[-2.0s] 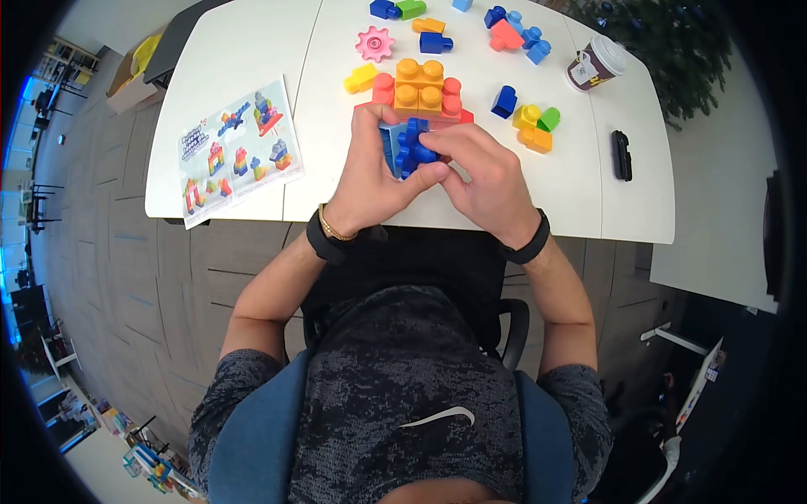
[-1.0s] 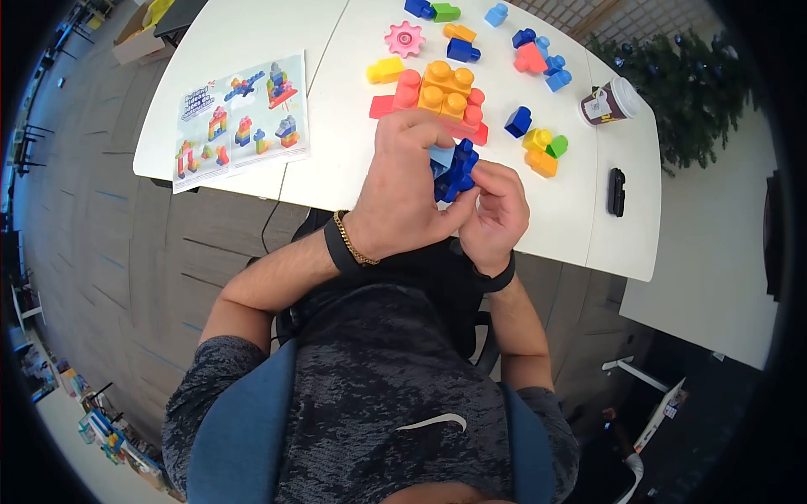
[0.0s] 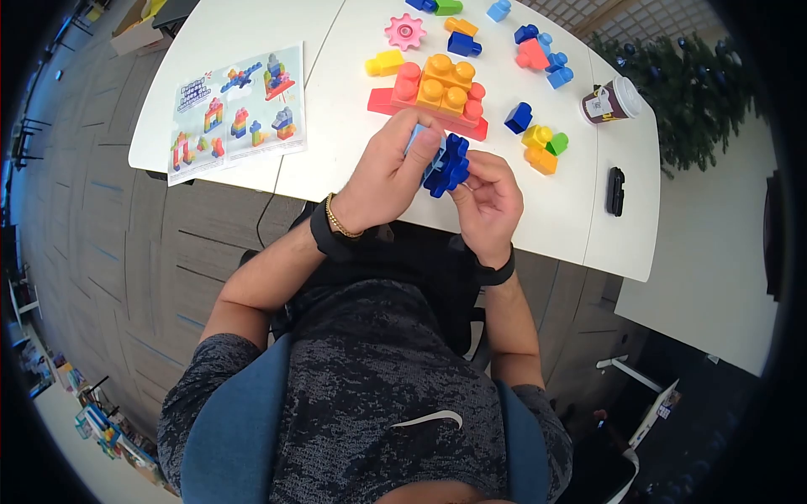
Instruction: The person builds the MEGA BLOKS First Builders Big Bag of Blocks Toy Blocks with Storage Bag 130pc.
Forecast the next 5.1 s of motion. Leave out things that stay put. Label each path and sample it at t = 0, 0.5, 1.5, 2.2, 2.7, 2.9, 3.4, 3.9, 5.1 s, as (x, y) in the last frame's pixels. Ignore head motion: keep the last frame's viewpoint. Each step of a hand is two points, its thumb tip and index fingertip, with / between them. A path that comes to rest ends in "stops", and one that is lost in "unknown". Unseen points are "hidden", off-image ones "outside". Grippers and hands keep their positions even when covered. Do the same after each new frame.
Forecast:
dark blue gear piece: (449, 165) (448, 163) (435, 143) (423, 94) (429, 100) stops
light blue gear-mount block: (425, 149) (427, 145) (451, 117) (434, 75) stops
pink gear piece: (405, 31) (405, 31) (405, 31) (405, 31) (405, 31) (405, 31) (376, 24) (353, 37) (471, 146)
coral gear-mount block: (531, 54) (531, 54) (531, 54) (531, 54) (531, 54) (531, 54) (525, 55) (544, 67) (491, 172)
left hand: (433, 128)/(440, 134) (432, 129)/(437, 125) (436, 175)/(435, 103) (428, 119)/(439, 51) (401, 13)/outside (406, 38)/(424, 6) (385, 38)/(375, 15) (352, 6)/(383, 15) (472, 158)/(483, 124)
right hand: (447, 180)/(462, 157) (449, 176)/(462, 156) (438, 164)/(465, 114) (444, 135)/(471, 93) (460, 133)/(483, 99) (511, 82)/(531, 62) (517, 60)/(534, 44) (560, 45)/(533, 47) (500, 157)/(483, 151)

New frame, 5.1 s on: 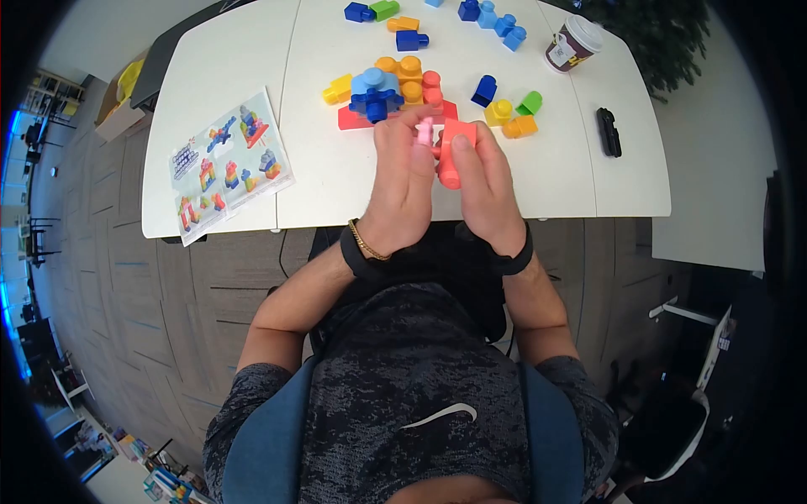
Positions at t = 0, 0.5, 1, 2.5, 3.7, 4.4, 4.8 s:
pink gear piece: (425, 132) (454, 168) (446, 173) (428, 104) (443, 125) stops
coral gear-mount block: (456, 151) (484, 169) (459, 150) (424, 87) (439, 104) stops
orange single-stud block: (403, 24) (403, 24) (403, 24) (403, 24) (401, 25) (418, 75) (335, 105)
left hand: (427, 144)/(432, 109) (461, 196)/(454, 131) (452, 183)/(438, 133) (395, 120)/(372, 64) (329, 91)/(328, 81) (358, 111)/(357, 78) (332, 112)/(324, 77)
right hand: (456, 133)/(442, 133) (475, 122)/(451, 137) (443, 177)/(447, 136) (424, 100)/(419, 65) (403, 26)/(401, 22) (435, 98)/(432, 53) (488, 112)/(487, 82)

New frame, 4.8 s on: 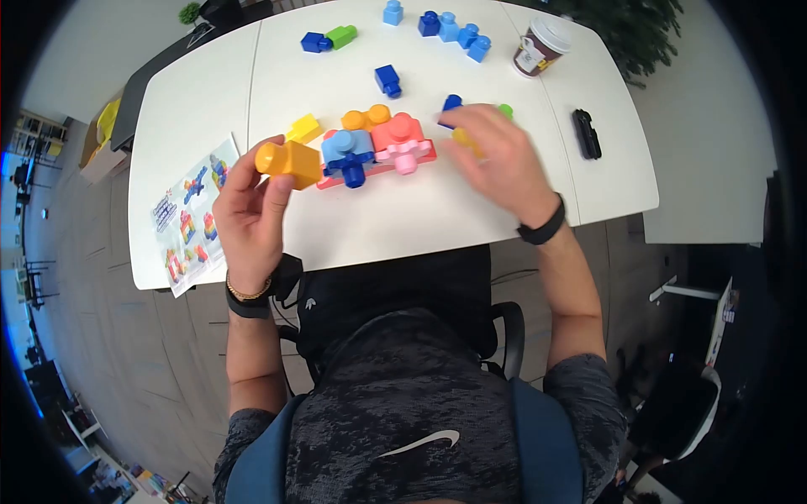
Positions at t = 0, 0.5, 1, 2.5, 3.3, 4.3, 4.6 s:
orange single-stud block: (290, 163) (290, 137) (324, 129) (328, 150) (328, 150) (328, 150) hidden
orange single-stud block: hidden (491, 152) (392, 109) (404, 133) (404, 133) (404, 133) hidden
yellow single-stud block: (304, 129) (304, 129) hidden (286, 163) (331, 138) stops
yellow single-stud block: (464, 137) (464, 137) hidden (477, 122) (405, 116) (414, 118) (414, 118)
dark blue single-stud block: (388, 81) (388, 81) (388, 81) (388, 81) (388, 81) (370, 69) (315, 53)
dark blue single-stud block: (450, 108) (450, 108) (450, 108) (450, 108) hidden (463, 99) (461, 57)
left hand: (285, 175)/(274, 136) (295, 144)/(283, 107) (326, 141)/(330, 105) (274, 162)/(284, 146) (326, 142)/(339, 108) (359, 73)/(367, 54) (315, 61)/(310, 36)
right hand: (450, 144)/(445, 114) (502, 154)/(494, 132) (415, 117)/(388, 91) (476, 133)/(478, 105) (412, 124)/(384, 89) (458, 110)/(460, 89) (446, 72)/(454, 44)

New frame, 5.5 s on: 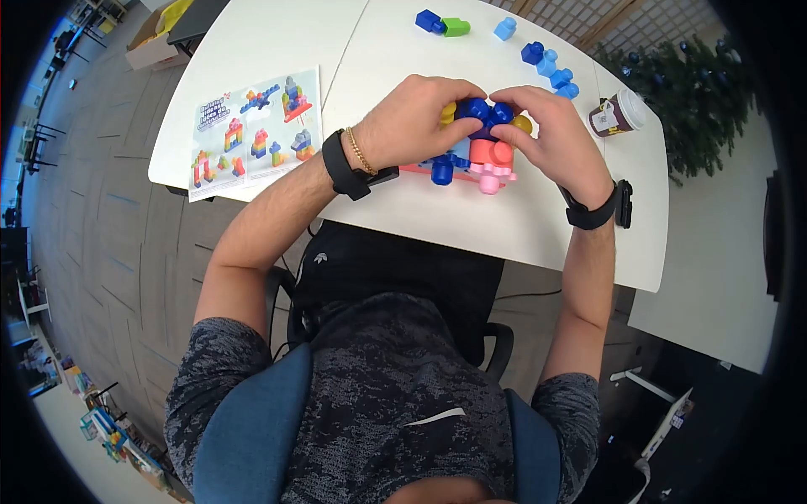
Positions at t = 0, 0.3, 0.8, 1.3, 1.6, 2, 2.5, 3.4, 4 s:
green single-stud block: (455, 26) (455, 26) (455, 26) (455, 26) (477, 34) (461, 54) (442, 89) (452, 102) (460, 104)
green single-stud block: (567, 165) (567, 165) (567, 165) (564, 158) (563, 156) (559, 160) (553, 129) (529, 124) (536, 125)
left hand: (476, 124)/(482, 95) (467, 124)/(468, 104) (436, 5)/outside (483, 26)/(493, 8) (479, 32)/(473, 25) (464, 54)/(464, 35) (444, 109)/(441, 67) (449, 119)/(448, 80) (430, 12)/outside
right hand: (495, 130)/(497, 101) (495, 132)/(493, 105) (573, 117)/(588, 115) (559, 158)/(570, 153) (556, 153)/(568, 151) (552, 158)/(562, 152) (548, 132)/(557, 99) (521, 131)/(530, 97) (533, 51)/(543, 28)

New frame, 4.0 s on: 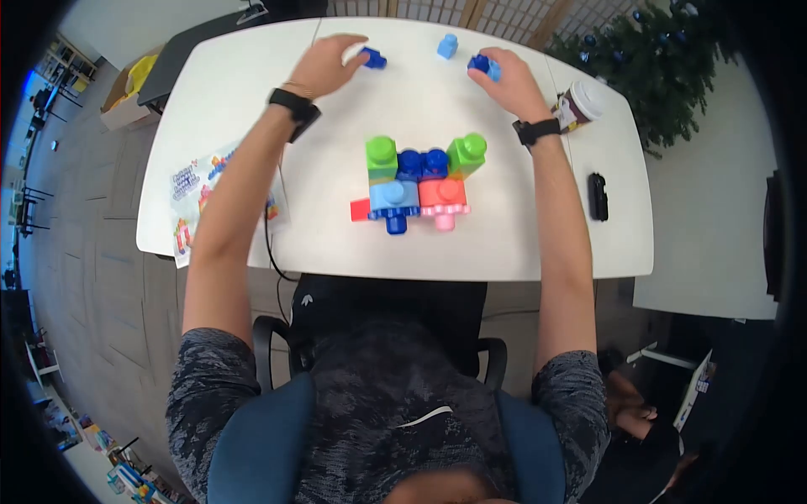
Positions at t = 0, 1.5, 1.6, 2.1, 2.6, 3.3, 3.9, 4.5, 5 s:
dark blue single-stud block: (373, 58) (419, 156) stops
dark blue single-stud block: (479, 64) (448, 157) stops
blue two-stud block: (514, 94) (514, 94) (510, 92) (521, 93) (447, 109) (442, 138) (443, 141) (439, 134) (441, 135)
left hand: (364, 52)/(369, 35) (420, 177)/(411, 120) (395, 165)/(384, 105) (340, 143)/(338, 122) (423, 129)/(420, 82) (424, 145)/(417, 102) (428, 163)/(424, 118) (422, 165)/(418, 138) (420, 184)/(391, 93)
right hand: (472, 68)/(479, 41) (498, 68)/(513, 57) (505, 74)/(522, 60) (516, 89)/(525, 72) (446, 123)/(450, 62) (457, 151)/(458, 94) (446, 168)/(448, 122) (443, 168)/(445, 143) (485, 64)/(501, 53)

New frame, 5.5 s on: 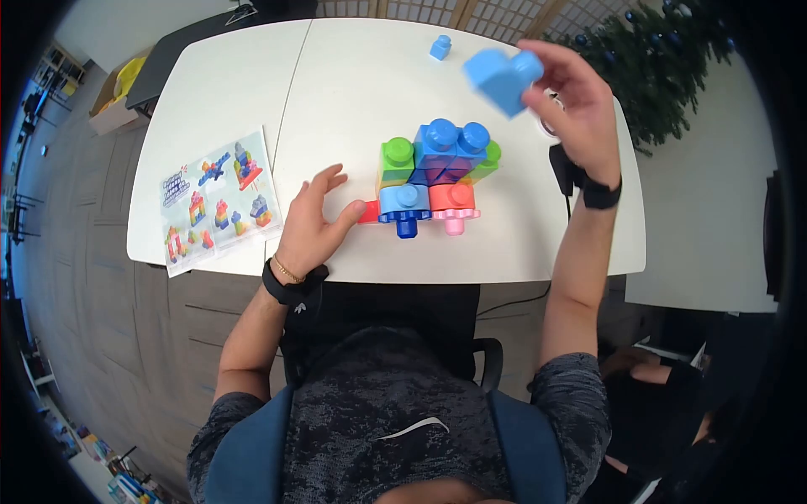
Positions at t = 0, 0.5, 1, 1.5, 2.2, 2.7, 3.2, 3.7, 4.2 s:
light blue curved block: (502, 81) (459, 122) (459, 116) (459, 116) (459, 116) (459, 116) (459, 116) (455, 111) (467, 104)
light blue single-stud block: (440, 48) (440, 48) (442, 48) (508, 24) (480, 89) (480, 89) (480, 89) (483, 74) hidden
left hand: (356, 203)/(336, 164) (376, 227)/(362, 180) (369, 215)/(362, 189) (370, 214)/(364, 191) (370, 213)/(360, 192) (364, 203)/(356, 183) (418, 114)/(401, 49) (455, 142)/(432, 104) (467, 135)/(446, 95)
right hand: (524, 88)/(525, 48) (479, 133)/(467, 85) (437, 37)/(442, 27) (528, 7)/outside (521, 68)/(512, 39) (472, 85)/(467, 83) (537, 53)/(510, 32) (451, 106)/(466, 54) (474, 57)/(475, 51)

